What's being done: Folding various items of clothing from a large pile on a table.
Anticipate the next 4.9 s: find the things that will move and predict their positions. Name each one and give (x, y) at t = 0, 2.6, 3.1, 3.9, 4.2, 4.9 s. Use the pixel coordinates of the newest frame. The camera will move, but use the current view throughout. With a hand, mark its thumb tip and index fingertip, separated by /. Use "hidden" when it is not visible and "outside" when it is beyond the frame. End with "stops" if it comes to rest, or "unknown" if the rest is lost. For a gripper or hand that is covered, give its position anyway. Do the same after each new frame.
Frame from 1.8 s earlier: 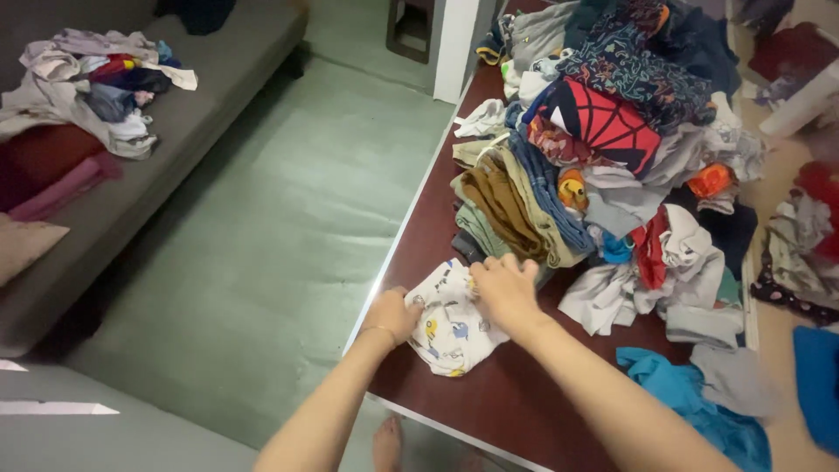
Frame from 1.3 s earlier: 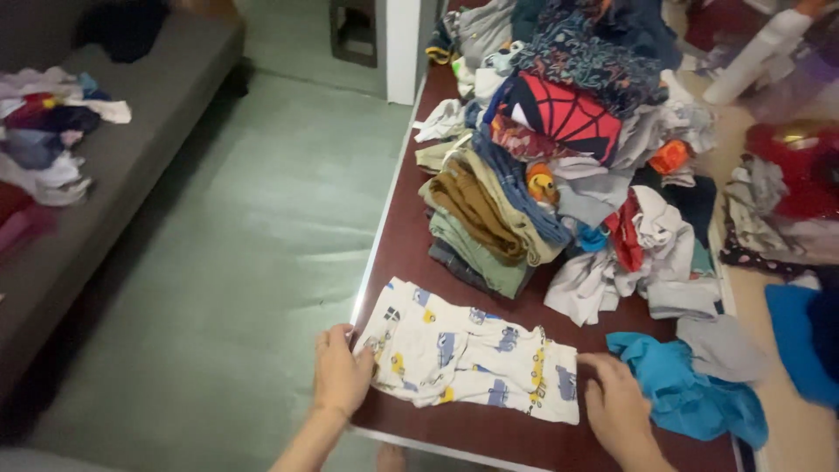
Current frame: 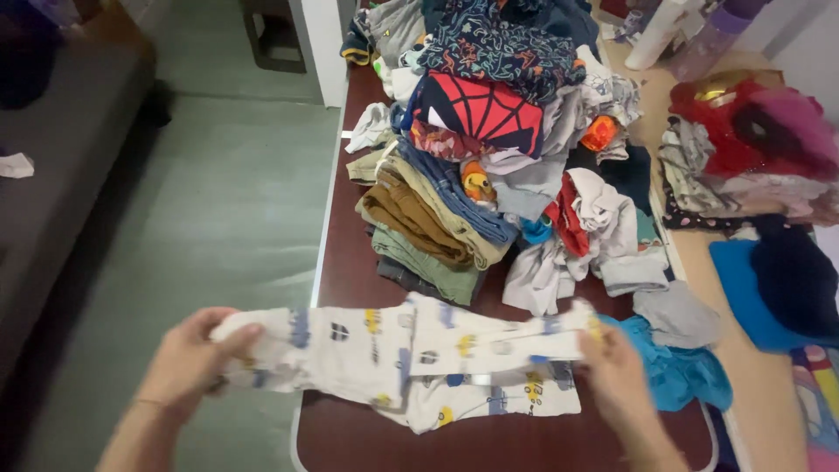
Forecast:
white car-print pants: (406, 357) (648, 303) stops
stack of folded trousers: (433, 223) (433, 223) (433, 223) (420, 206) (403, 195) (412, 185)

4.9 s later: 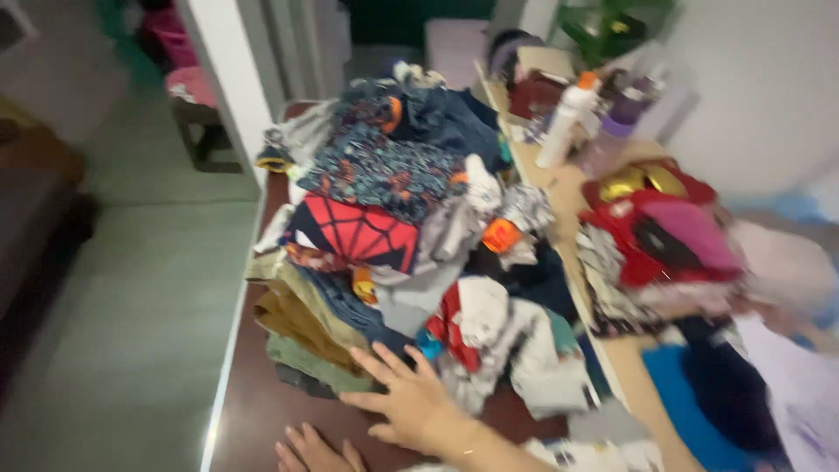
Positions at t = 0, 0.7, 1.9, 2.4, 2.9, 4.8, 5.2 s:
white car-print pants: (564, 459) outside outside (270, 430) outside stops
off-white "Cool Dude" garment with green patch: (514, 347) (514, 347) (514, 347) (514, 347) (514, 347) (559, 360) outside
turquoise underwear: hidden outside outside outside (488, 460) (442, 420) (442, 420)
light gray underwear: (606, 425) (606, 425) (606, 425) (620, 445) (520, 400) outside outside
left hand: (349, 447)/(304, 427) outside (227, 417)/(233, 373) (302, 464)/(277, 427) (512, 471)/(501, 416) outside outside
right hand: (377, 436)/(344, 401) outside outside outside/(609, 461) (508, 460)/(502, 429) unknown

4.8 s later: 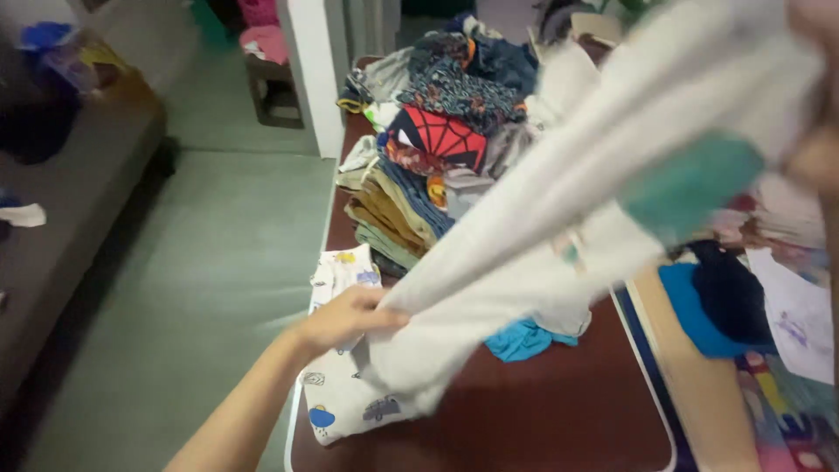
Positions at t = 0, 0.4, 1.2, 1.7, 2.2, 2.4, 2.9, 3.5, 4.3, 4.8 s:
off-white "Cool Dude" garment with green patch: (590, 210) (572, 384) (735, 263) (498, 409) (534, 418) (537, 412) (672, 411) (754, 388) (707, 319) (744, 255)
bunch of blue and navy garments: (712, 299) (712, 299) (712, 299) (712, 299) (712, 299) (712, 299) (712, 299) (712, 299) (718, 288) (831, 278)
left hand: (407, 320)/(414, 318) (453, 374)/(437, 353) (545, 277)/(593, 330) (461, 411)/(464, 418) (481, 369)/(466, 405) (507, 417)/(482, 396) (630, 426)/(636, 412) (728, 383)/(720, 374) (656, 320)/(656, 322) (694, 252)/(695, 269)

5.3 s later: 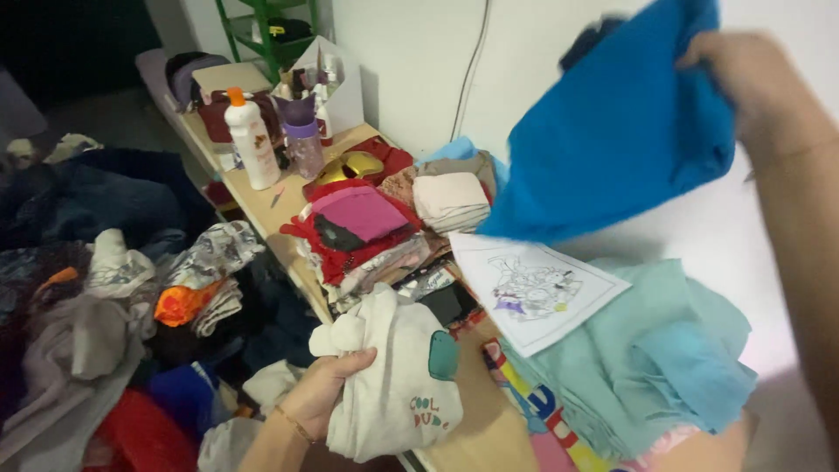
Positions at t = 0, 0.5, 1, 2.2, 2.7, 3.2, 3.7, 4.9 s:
off-white "Cool Dude" garment with green patch: (393, 374) (461, 357) (444, 385) (450, 406) stops
red underwear with printed front: (138, 439) (138, 439) (138, 439) (138, 439) (137, 445) outside outside outside
bunch of blue and navy garments: (616, 131) (656, 325) (645, 319) stops
left hand: (371, 351)/(394, 351) (430, 346)/(454, 343) (448, 391)/(422, 352) outside outside outside outside outside
right hand: (683, 60)/(686, 54) (684, 381)/(652, 340) (467, 371)/(460, 344) outside (152, 463)/(156, 442) outside outside outside

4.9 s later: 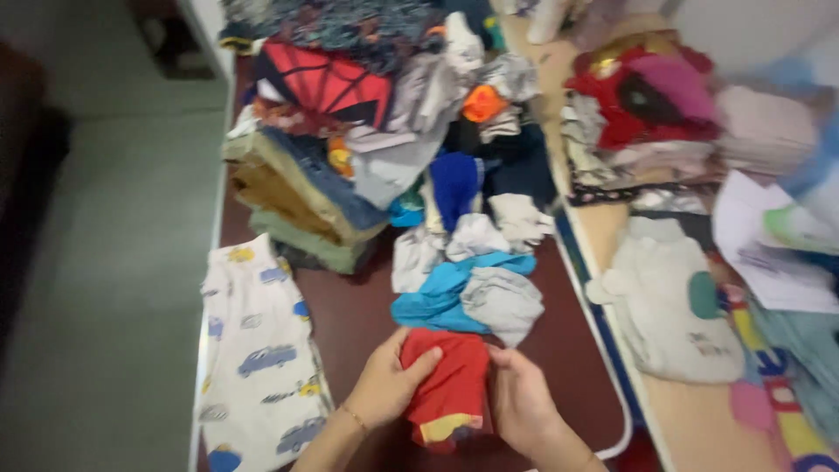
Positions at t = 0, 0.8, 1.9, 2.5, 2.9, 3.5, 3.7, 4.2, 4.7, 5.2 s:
turquoise underwear: (446, 295) (446, 295) (395, 285) (411, 330) (411, 345) (420, 292) (417, 261) (420, 371) (432, 258) (419, 344)
light gray underwear: (503, 302) (503, 302) (503, 302) (502, 323) (503, 362) stops
red underwear with printed front: (448, 383) (738, 435) hidden (726, 429) stops
left hand: (438, 352)/(435, 343) (717, 465)/(735, 430) (337, 275)/(336, 268) (377, 304)/(382, 283) (399, 313)/(402, 283) (360, 256)/(365, 242) (367, 247)/(355, 255) (384, 336)/(380, 291) (387, 302)/(387, 278) (391, 369)/(387, 344)
right hand: (492, 347)/(458, 340) (750, 444)/(765, 412) (499, 266)/(500, 260) (487, 310)/(487, 283) (424, 302)/(414, 276) (456, 262)/(467, 245) (447, 236)/(464, 230) (428, 330)/(415, 306) (480, 285)/(454, 268) (453, 363)/(449, 341)

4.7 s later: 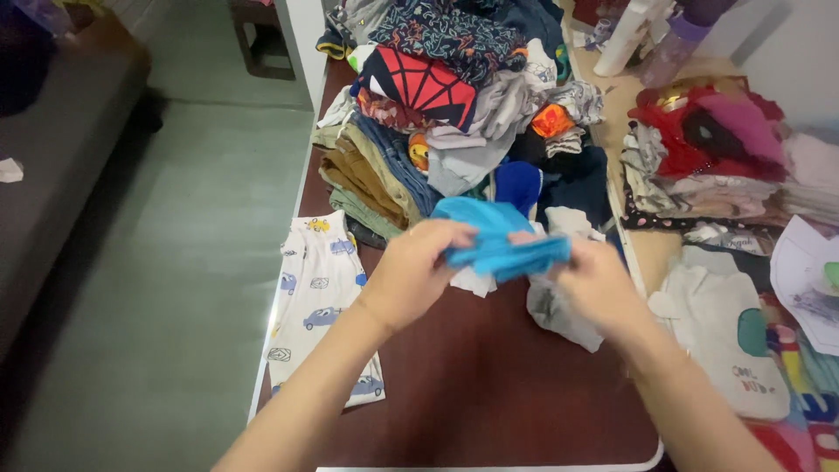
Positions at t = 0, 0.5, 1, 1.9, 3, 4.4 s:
turquoise underwear: (498, 240) (464, 328) (475, 335) (743, 458) (741, 439) (741, 439)
light gray underwear: (561, 315) (561, 315) (561, 315) (561, 315) (550, 309) (486, 321)
red underwear with printed front: (783, 443) (783, 443) (783, 443) outside (761, 461) (761, 461)
left hand: (461, 265)/(466, 242) (440, 340)/(440, 318) (474, 324)/(467, 313) (782, 428)/(801, 456) (503, 293)/(514, 305) (449, 307)/(439, 299)
right hand: (541, 268)/(520, 250) (496, 347)/(495, 327) (579, 355)/(627, 331) outside (532, 331)/(551, 316) (512, 315)/(509, 304)

